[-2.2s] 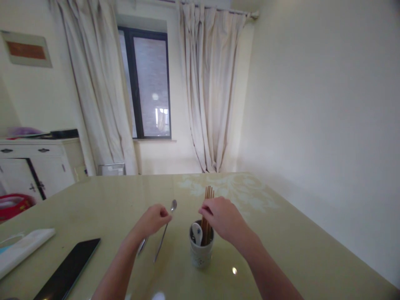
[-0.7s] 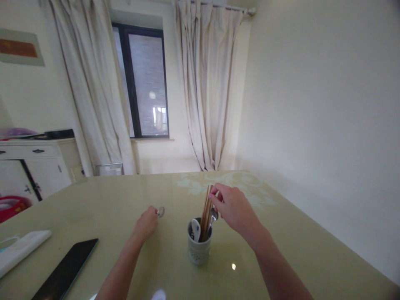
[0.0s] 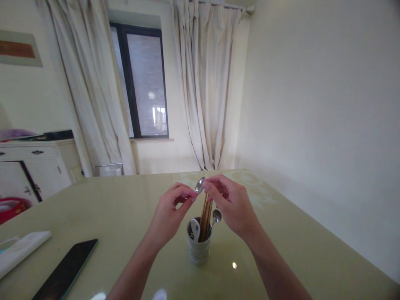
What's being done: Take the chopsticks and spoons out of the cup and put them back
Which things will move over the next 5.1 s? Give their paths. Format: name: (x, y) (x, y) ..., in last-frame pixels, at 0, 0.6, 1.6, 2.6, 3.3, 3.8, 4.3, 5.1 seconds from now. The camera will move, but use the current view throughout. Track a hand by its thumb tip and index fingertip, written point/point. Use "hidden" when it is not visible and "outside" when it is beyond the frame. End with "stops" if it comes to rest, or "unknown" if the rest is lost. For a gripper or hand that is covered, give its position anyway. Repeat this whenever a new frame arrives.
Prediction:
grey utensil cup: (199, 246) (199, 246) (202, 239) (244, 211) (246, 219) (246, 219) (246, 219) (244, 213)
long metal spoon: (194, 193) (206, 203) (243, 196) stops
left hand: (195, 197)/(197, 198) (196, 213)/(197, 214) (203, 245)/(200, 225) (204, 254)/(196, 227) (207, 262)/(211, 240) (206, 265)/(208, 248) (205, 257)/(209, 240) (198, 246)/(196, 262)
right hand: (206, 182)/(204, 184) (218, 181)/(213, 180) (206, 235)/(212, 222) (240, 216)/(246, 205) (193, 262)/(191, 236) (184, 259)/(185, 253) (186, 253)/(183, 248) (239, 210)/(259, 205)

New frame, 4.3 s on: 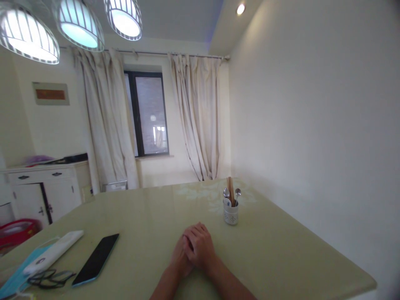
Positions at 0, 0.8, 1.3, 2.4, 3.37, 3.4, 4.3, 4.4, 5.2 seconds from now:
grey utensil cup: (231, 213) (232, 212) (216, 219) (197, 236) stops
long metal spoon: (237, 197) (237, 197) (237, 197) (237, 197) (204, 216) (204, 216) (198, 203) stops
long metal spoon: (226, 195) (226, 195) (226, 195) (226, 195) (193, 219) (193, 219) (190, 214) (190, 213) (189, 206)
bunch of wooden chopsticks: (231, 192) (231, 192) (231, 192) (198, 215) (199, 214) (199, 214) (199, 214) (199, 214) (197, 210)
left hand: (200, 246)/(204, 234) (195, 238)/(193, 251) (192, 235)/(189, 247) (200, 197)/(200, 194) (191, 210)/(191, 210) (191, 210)/(191, 210) (192, 213)/(194, 210) (194, 210)/(192, 207) (202, 202)/(202, 205)
right hand: (185, 241)/(183, 238) (227, 209)/(243, 204) (211, 220)/(218, 210) (198, 192)/(199, 189) (207, 210)/(205, 207) (207, 210)/(205, 208) (204, 207)/(206, 206) (201, 203)/(205, 204) (197, 193)/(197, 197)

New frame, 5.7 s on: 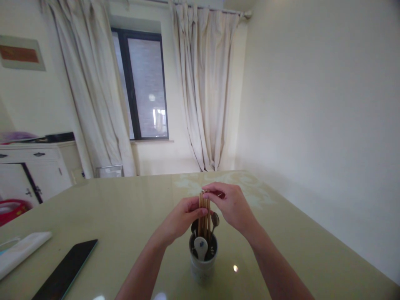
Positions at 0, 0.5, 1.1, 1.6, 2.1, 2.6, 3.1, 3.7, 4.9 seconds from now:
long metal spoon: (195, 231) (195, 231) (195, 231) (195, 231) (195, 231) (195, 231) (199, 236) (201, 226) (155, 221)
bunch of wooden chopsticks: (204, 219) (207, 216) (212, 205) (213, 215) (194, 227) (159, 237) (157, 245) (150, 249) (150, 249)
left hand: (213, 211)/(215, 213) (211, 206)/(214, 214) (221, 206)/(225, 218) (223, 219)/(234, 222) (209, 213)/(212, 222) (178, 209)/(174, 207) (172, 218)/(167, 222) (164, 208)/(166, 205) (158, 218)/(157, 221)
right hand: (206, 194)/(201, 192) (203, 195)/(200, 192) (222, 195)/(214, 179) (230, 206)/(225, 194) (206, 198)/(197, 177) (201, 204)/(200, 198) (199, 219)/(200, 223) (208, 200)/(207, 207) (222, 198)/(224, 201)

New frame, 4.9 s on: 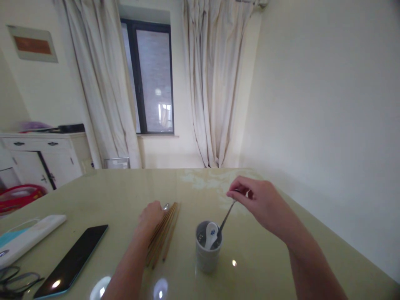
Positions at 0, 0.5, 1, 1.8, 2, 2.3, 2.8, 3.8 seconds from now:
long metal spoon: (226, 217) (213, 192) (153, 224) (157, 224) (159, 224) hidden hidden hidden
long metal spoon: (161, 212) (153, 224) (153, 224) (153, 224) (153, 224) hidden hidden hidden
white ceramic spoon: (211, 235) (211, 235) (211, 238) (221, 200) (222, 192) (192, 186) (160, 210) (173, 215)
bunch of wooden chopsticks: (164, 234) (164, 234) (164, 234) (164, 234) (164, 234) (164, 234) (164, 234) (176, 246)
left hand: (164, 209)/(162, 211) (210, 186)/(213, 191) (157, 205)/(158, 208) (188, 180)/(190, 179) (215, 188)/(218, 188) (187, 183)/(187, 183) (156, 206)/(157, 210) (172, 226)/(171, 206)
right hand: (229, 193)/(231, 196) (212, 183)/(210, 180) (209, 231)/(211, 221) (223, 191)/(220, 195) (217, 187)/(212, 186) (220, 187)/(214, 178) (220, 239)/(212, 217) (201, 256)/(208, 220)

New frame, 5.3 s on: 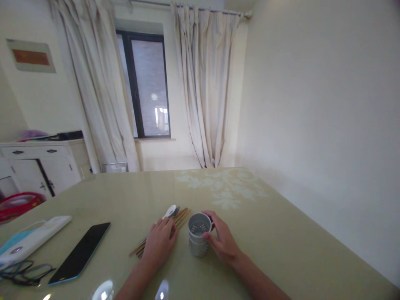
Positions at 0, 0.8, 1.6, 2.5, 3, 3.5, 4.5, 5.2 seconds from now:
wooden chopstick: hidden (207, 183) (197, 213) stops
wooden chopstick: hidden hidden hidden (209, 186) (202, 209) stops
wooden chopstick: hidden hidden hidden hidden hidden hidden (209, 194) (201, 208)
left hand: (174, 228)/(174, 231) (198, 187)/(200, 194) (181, 222)/(181, 222) (186, 197)/(185, 202) (177, 218)/(178, 218) (180, 218)/(180, 219) (180, 210)/(181, 212) (176, 223)/(177, 222)
right hand: (205, 234)/(201, 215) (217, 168)/(212, 173) (196, 194)/(202, 207) (216, 169)/(215, 175) (202, 188)/(203, 198) (200, 191)/(201, 202) (216, 171)/(214, 179) (206, 188)/(206, 199)

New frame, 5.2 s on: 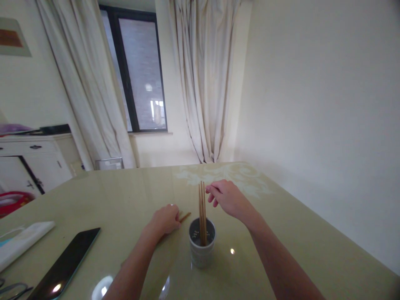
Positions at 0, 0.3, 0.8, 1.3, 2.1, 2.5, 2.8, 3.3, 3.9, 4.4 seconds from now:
wooden chopstick: (175, 223) (170, 229) (186, 203) (212, 199) (206, 213) stops
wooden chopstick: hidden hidden hidden hidden (177, 206) (203, 192) (216, 197) (209, 211) stops
left hand: (175, 224)/(177, 222) (176, 223)/(176, 224) (197, 190)/(195, 191) (176, 212)/(178, 216) (186, 189)/(184, 191) (197, 192)/(196, 199) (173, 215)/(176, 217) (168, 220)/(171, 220) (172, 224)/(174, 223) (179, 196)/(180, 200)
right hand: (208, 187)/(208, 200) (213, 181)/(211, 193) (204, 176)/(200, 184) (216, 173)/(215, 184) (206, 176)/(204, 183) (221, 167)/(216, 175) (221, 170)/(220, 179) (208, 185)/(211, 199) (210, 185)/(216, 198) (208, 174)/(209, 185)

